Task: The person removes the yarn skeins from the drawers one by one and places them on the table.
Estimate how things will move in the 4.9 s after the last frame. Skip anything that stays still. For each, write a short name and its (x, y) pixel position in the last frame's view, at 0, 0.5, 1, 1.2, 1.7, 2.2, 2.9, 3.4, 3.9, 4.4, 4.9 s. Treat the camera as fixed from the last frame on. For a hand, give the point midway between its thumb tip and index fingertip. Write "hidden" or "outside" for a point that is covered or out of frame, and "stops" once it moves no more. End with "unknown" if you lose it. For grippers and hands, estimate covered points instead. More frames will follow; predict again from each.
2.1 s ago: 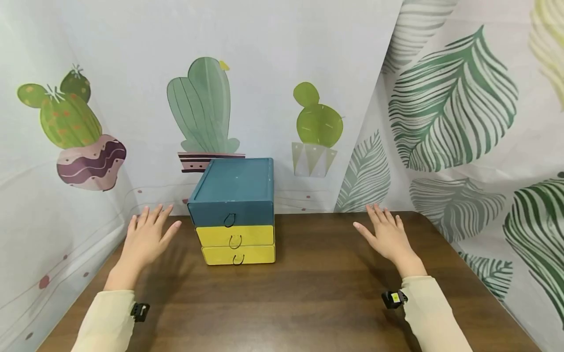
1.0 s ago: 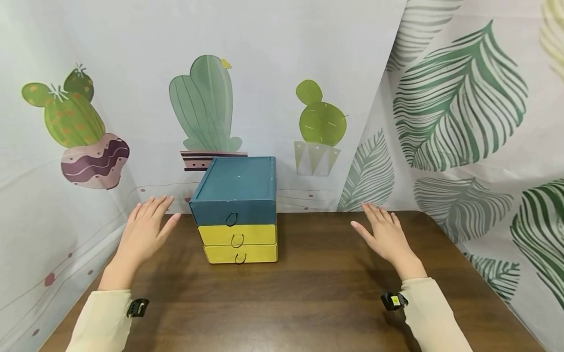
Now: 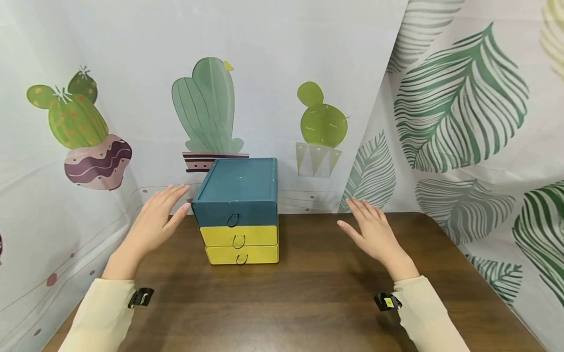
teal drawer with loop handle: (235, 214) (235, 214) (235, 214) (235, 214) (235, 214) (235, 214) (235, 214) (236, 213) (235, 215) (233, 219) (231, 226)
left hand: (189, 197) (197, 191) (202, 190) stops
right hand: (345, 212) (334, 217) (321, 222) (316, 224) (293, 229) (261, 230) (232, 233) (235, 228) (234, 231) (233, 240) (225, 252)

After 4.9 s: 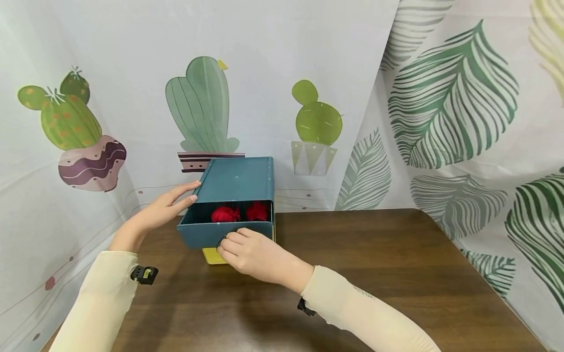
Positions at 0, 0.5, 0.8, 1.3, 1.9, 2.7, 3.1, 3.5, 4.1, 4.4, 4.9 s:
teal drawer with loop handle: (227, 226) (224, 233) stops
red yarn skein: (257, 212) (257, 212) (257, 212) (257, 212) (257, 212) (257, 212) (253, 231) (251, 233) (247, 231) (246, 224) (255, 213)
right hand: (222, 251) (217, 268) (215, 275) (214, 279) (215, 276) (239, 232) (248, 236) (249, 236) (244, 236) (243, 229) (250, 216)

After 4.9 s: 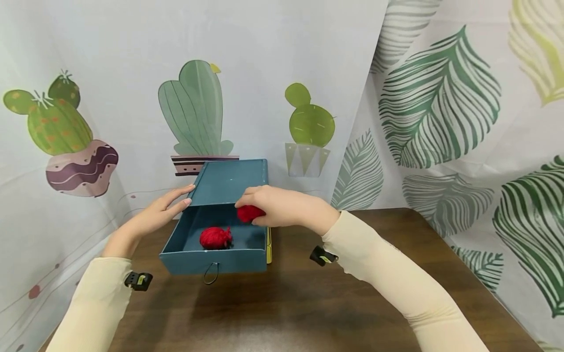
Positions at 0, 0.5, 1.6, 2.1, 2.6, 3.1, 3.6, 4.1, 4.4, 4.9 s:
red yarn skein: (250, 212) (273, 196) (298, 212) (294, 227) (294, 239) (295, 243) stops
right hand: (245, 217) (265, 200) (293, 215) (291, 230) (293, 245) (296, 249) (296, 247) (295, 234) (292, 218) (278, 191)

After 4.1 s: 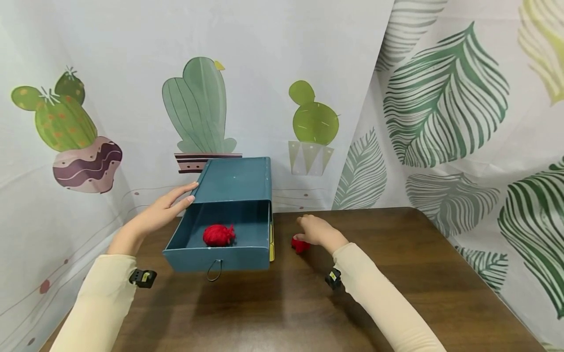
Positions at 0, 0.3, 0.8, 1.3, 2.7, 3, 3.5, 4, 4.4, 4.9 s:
red yarn skein: (219, 236) (219, 236) (219, 236) (219, 236) (219, 237) (221, 238) (223, 231) (231, 220) (244, 208) (270, 194)
right hand: (298, 232) (295, 216) (281, 189) (240, 200) (214, 245) (216, 246) (217, 238) (225, 226) (238, 213) (265, 198)

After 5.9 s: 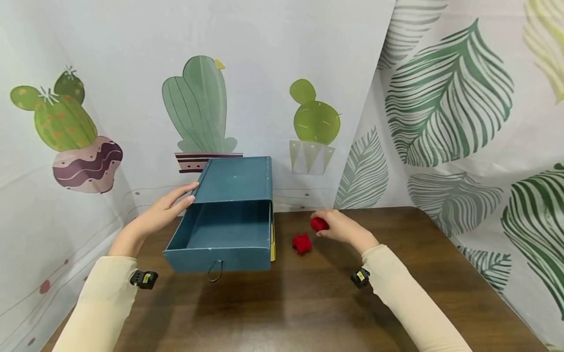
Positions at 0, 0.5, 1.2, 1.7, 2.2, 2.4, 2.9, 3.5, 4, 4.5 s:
red yarn skein: (319, 224) (320, 235) stops
right hand: (315, 228) (318, 239) (318, 241) (319, 241) (312, 210) (302, 200) (248, 235) (206, 294) (210, 286) (214, 271)

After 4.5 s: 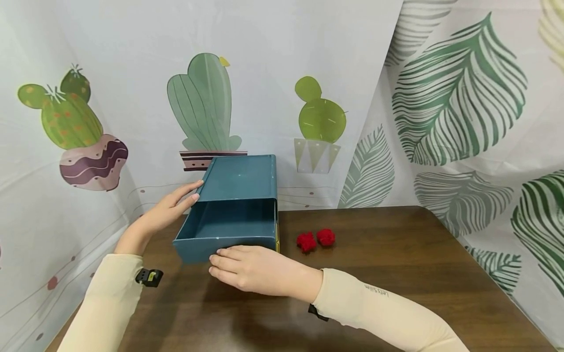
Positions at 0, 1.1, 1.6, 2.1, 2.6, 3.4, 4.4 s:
teal drawer with loop handle: (228, 232) (236, 214) stops
yellow drawer with loop handle: hidden (236, 237) (236, 237) (236, 237) (239, 235) (238, 243) (234, 258)
right hand: (220, 270) (234, 235) (235, 232) (239, 251) (242, 246) (240, 264) (234, 296)

